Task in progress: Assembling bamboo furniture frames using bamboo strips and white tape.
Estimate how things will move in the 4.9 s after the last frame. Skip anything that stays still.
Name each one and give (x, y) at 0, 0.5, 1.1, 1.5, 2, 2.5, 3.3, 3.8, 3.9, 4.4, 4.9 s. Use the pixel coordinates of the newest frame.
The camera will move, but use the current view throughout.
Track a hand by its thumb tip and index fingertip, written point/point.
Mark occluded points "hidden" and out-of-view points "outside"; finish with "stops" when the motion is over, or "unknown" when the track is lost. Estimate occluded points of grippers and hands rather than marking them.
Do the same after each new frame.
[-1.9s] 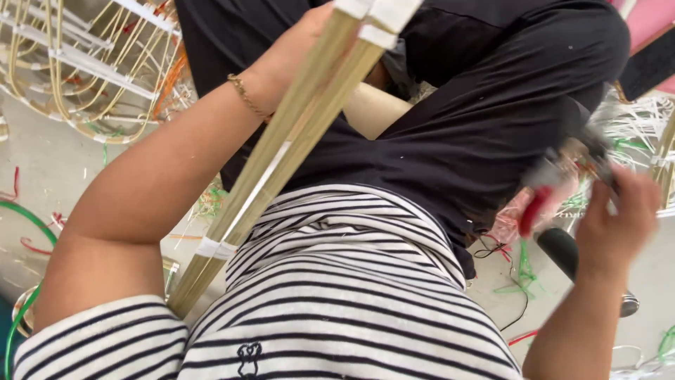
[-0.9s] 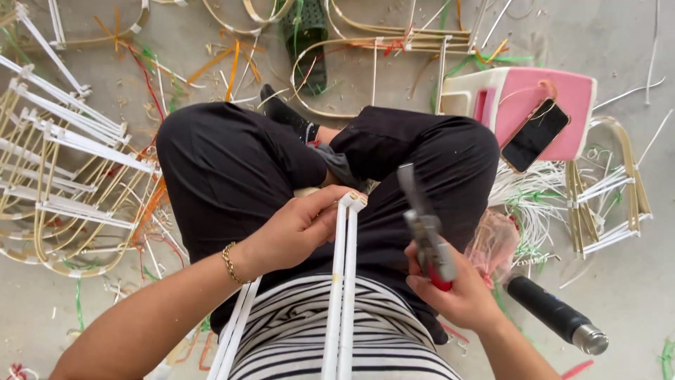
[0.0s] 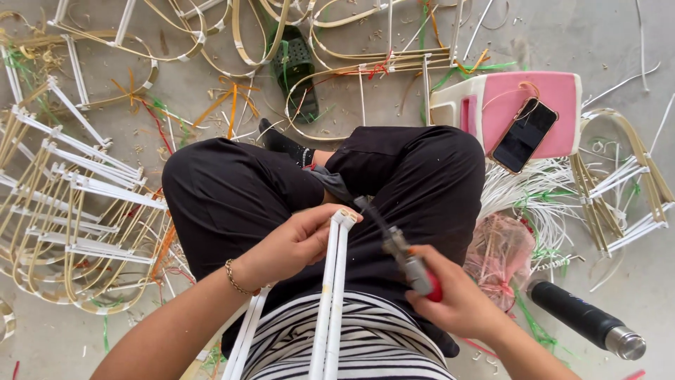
U-shaped bamboo frame with white crossbars: (285, 322) (293, 327) (297, 324) (263, 263) (300, 321) (302, 325) (308, 325) (304, 328) (302, 325) (208, 208) (320, 151)
red-handled pruning shears: (406, 256) (390, 256) (393, 251) (407, 210) (384, 182) (430, 254) (409, 265) (404, 256) (401, 253) (529, 238) hidden
left hand: (340, 232)/(361, 218) (341, 230)/(358, 223) (350, 230)/(367, 221) (258, 132)/(264, 113) (355, 242)/(357, 227) (364, 228)/(385, 216) (365, 243)/(382, 233) (364, 238)/(377, 233) (363, 235)/(376, 231) (120, 9)/(121, 7) outside/(165, 12)
right hand: (411, 296)/(402, 259) (409, 300)/(407, 235) (407, 289)/(404, 241) (384, 266)/(378, 227) (371, 243)/(365, 195) (428, 302)/(429, 236) (427, 314)/(424, 248) (415, 294)/(412, 249) (412, 287)/(410, 245) (494, 253)/(520, 236) (445, 237)/(448, 186)

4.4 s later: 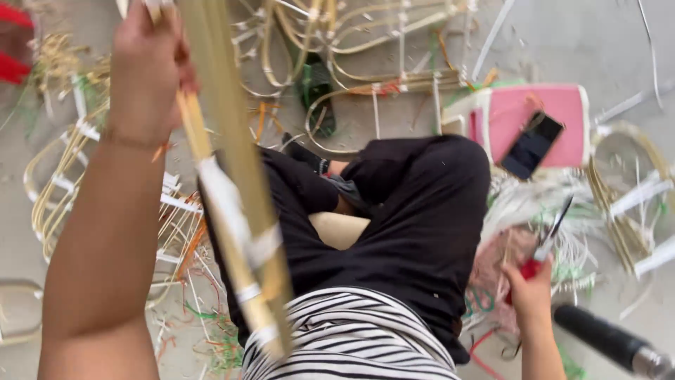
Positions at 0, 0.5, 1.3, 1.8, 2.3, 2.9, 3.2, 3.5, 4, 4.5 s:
U-shaped bamboo frame with white crossbars: (232, 190) (335, 146) (419, 111) (343, 92) (294, 87) (329, 87) (325, 84) (356, 159) (378, 77) (418, 120)
dark grey cloth with red trim: (346, 191) (346, 191) (346, 191) (346, 191) (350, 170) (327, 171) (314, 162) (356, 165) (361, 194) (338, 175)
left hand: (180, 18)/(181, 16) outside/(214, 21) (299, 161)/(290, 116) (272, 158)/(275, 135) (303, 176)/(319, 161) (294, 189)/(301, 161) (299, 193)/(309, 173) (299, 209)/(310, 182) (273, 193)/(294, 166) (320, 204)/(331, 194)
right hand: (504, 265)/(531, 250) (449, 233)/(454, 186) (393, 159)/(387, 150) (375, 154)/(375, 132) (334, 136)/(331, 131) (317, 150)/(314, 142) (298, 158)/(306, 129) (361, 124)/(364, 114) (350, 165)/(342, 160) (324, 176)/(341, 138)

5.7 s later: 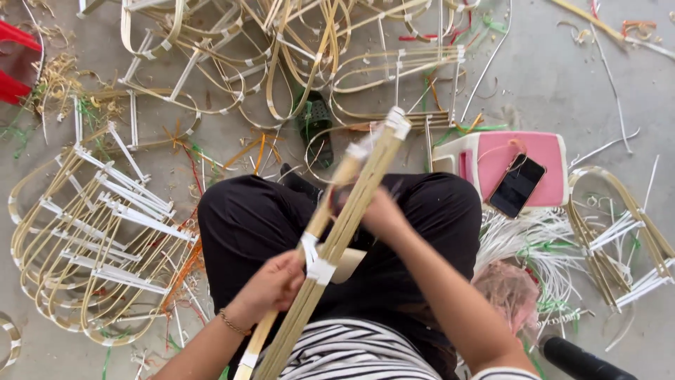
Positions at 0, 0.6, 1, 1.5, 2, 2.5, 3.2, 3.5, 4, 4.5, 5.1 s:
dark grey cloth with red trim: (344, 201) (340, 220) (354, 218) (354, 218) (354, 218) (354, 218) (354, 218) (354, 218) (354, 218) (354, 218) (346, 209)
U-shaped bamboo frame with white crossbars: hidden hidden (121, 305) (128, 295) (150, 301) (214, 202) (337, 188) (334, 202) (331, 226) (330, 178) (270, 163)
left hand: (301, 258)/(317, 263) (245, 148)/(239, 140) (164, 271)/(150, 273) (146, 263)/(127, 253) (164, 262)/(165, 259) (15, 87)/(41, 69) (281, 197)/(282, 177) (276, 201)/(278, 182) (292, 214)/(303, 200) (301, 240)/(306, 224) (301, 257)/(308, 237)
right hand: (342, 201)/(341, 194) (334, 250)/(335, 237) (341, 259)/(343, 248) (346, 257)/(347, 244) (340, 258)/(343, 247) (338, 206)/(315, 169) (405, 232)/(384, 225) (390, 245)/(380, 221) (367, 268)/(374, 206) (377, 163)/(375, 143) (348, 216)/(347, 203)

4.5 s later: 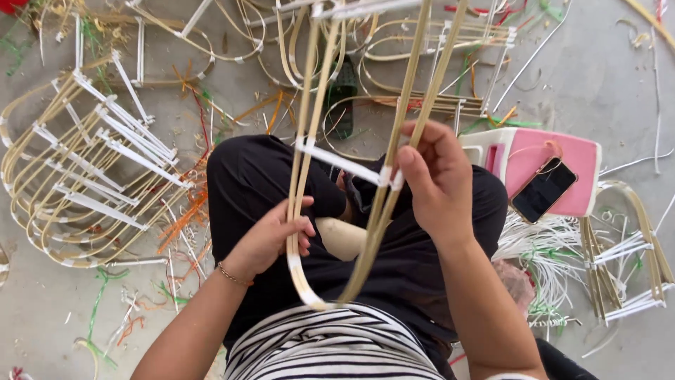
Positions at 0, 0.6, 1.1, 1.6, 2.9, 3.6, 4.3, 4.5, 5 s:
dark grey cloth with red trim: (356, 192) (351, 195) (329, 178) (332, 173) (364, 199) (352, 204) (352, 214) (372, 189) (364, 198)
U-shaped bamboo frame with white crossbars: (348, 160) (285, 134) (358, 145) (360, 144) (293, 246) (319, 253) (324, 247) (320, 249) (311, 245)
left hand: (305, 218)/(312, 203) (302, 235)/(311, 216) (307, 240)/(316, 219) (300, 238)/(312, 212) (301, 249)/(307, 247) (320, 250)/(335, 227) (331, 234)/(340, 239) (328, 243)/(336, 245) (320, 235)/(328, 246)
right hand: (402, 152)/(404, 130) (352, 201)/(353, 188) (318, 159)/(334, 137) (323, 162)/(332, 157) (342, 151)/(357, 149) (356, 199)/(345, 187) (343, 204)/(343, 197) (359, 160)/(365, 155) (352, 182)/(351, 169)

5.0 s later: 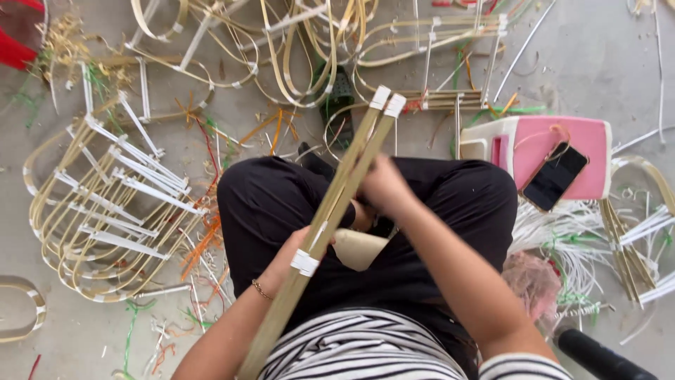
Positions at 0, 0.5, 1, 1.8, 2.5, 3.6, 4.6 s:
dark grey cloth with red trim: (364, 190) (389, 117) (356, 166) (372, 199) stops
U-shaped bamboo frame with white crossbars: (314, 243) (376, 148) (354, 136) (374, 206) (337, 246) (251, 17) hidden
left hand: (322, 231)/(331, 242) (306, 235)/(320, 221) (310, 232)/(319, 222) (297, 211)/(282, 153) (216, 153)/(254, 131) (191, 245)/(181, 247) (243, 244)/(231, 227)
right hand: (346, 176)/(344, 162) (373, 122)/(377, 125) (337, 147)/(337, 140) (438, 172)/(427, 148) (399, 245)/(388, 197) (358, 87)/(361, 81) (380, 232)/(374, 220)

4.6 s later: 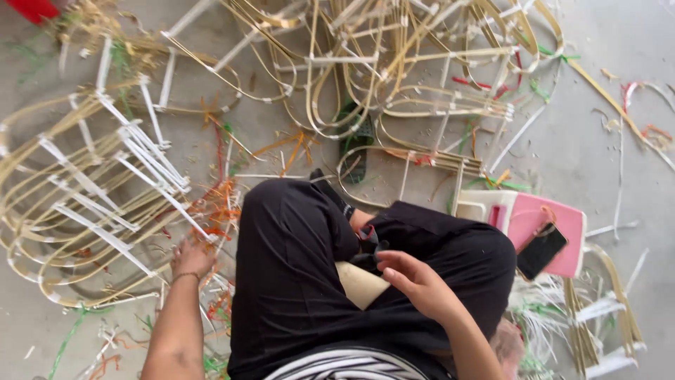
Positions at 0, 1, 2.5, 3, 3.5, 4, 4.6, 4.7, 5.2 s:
U-shaped bamboo frame with white crossbars: (121, 248) (311, 213) (379, 226) (374, 214) (357, 242) (354, 241) (359, 231) (359, 230) (366, 224)
left hand: (215, 259)/(203, 239) (9, 194)/(103, 154) (338, 254)/(355, 241) (333, 252)/(340, 246) (305, 222)/(326, 199) (291, 202)/(317, 178) (286, 202)/(312, 186) (285, 202)/(311, 188) (291, 197)/(315, 187)
right hand: (386, 271)/(377, 257) (452, 283)/(435, 196) (464, 270)/(448, 243) (468, 268)/(446, 234) (438, 299)/(423, 257) (428, 300)/(415, 252) (431, 281)/(422, 236) (431, 279)/(420, 236) (433, 266)/(419, 231)

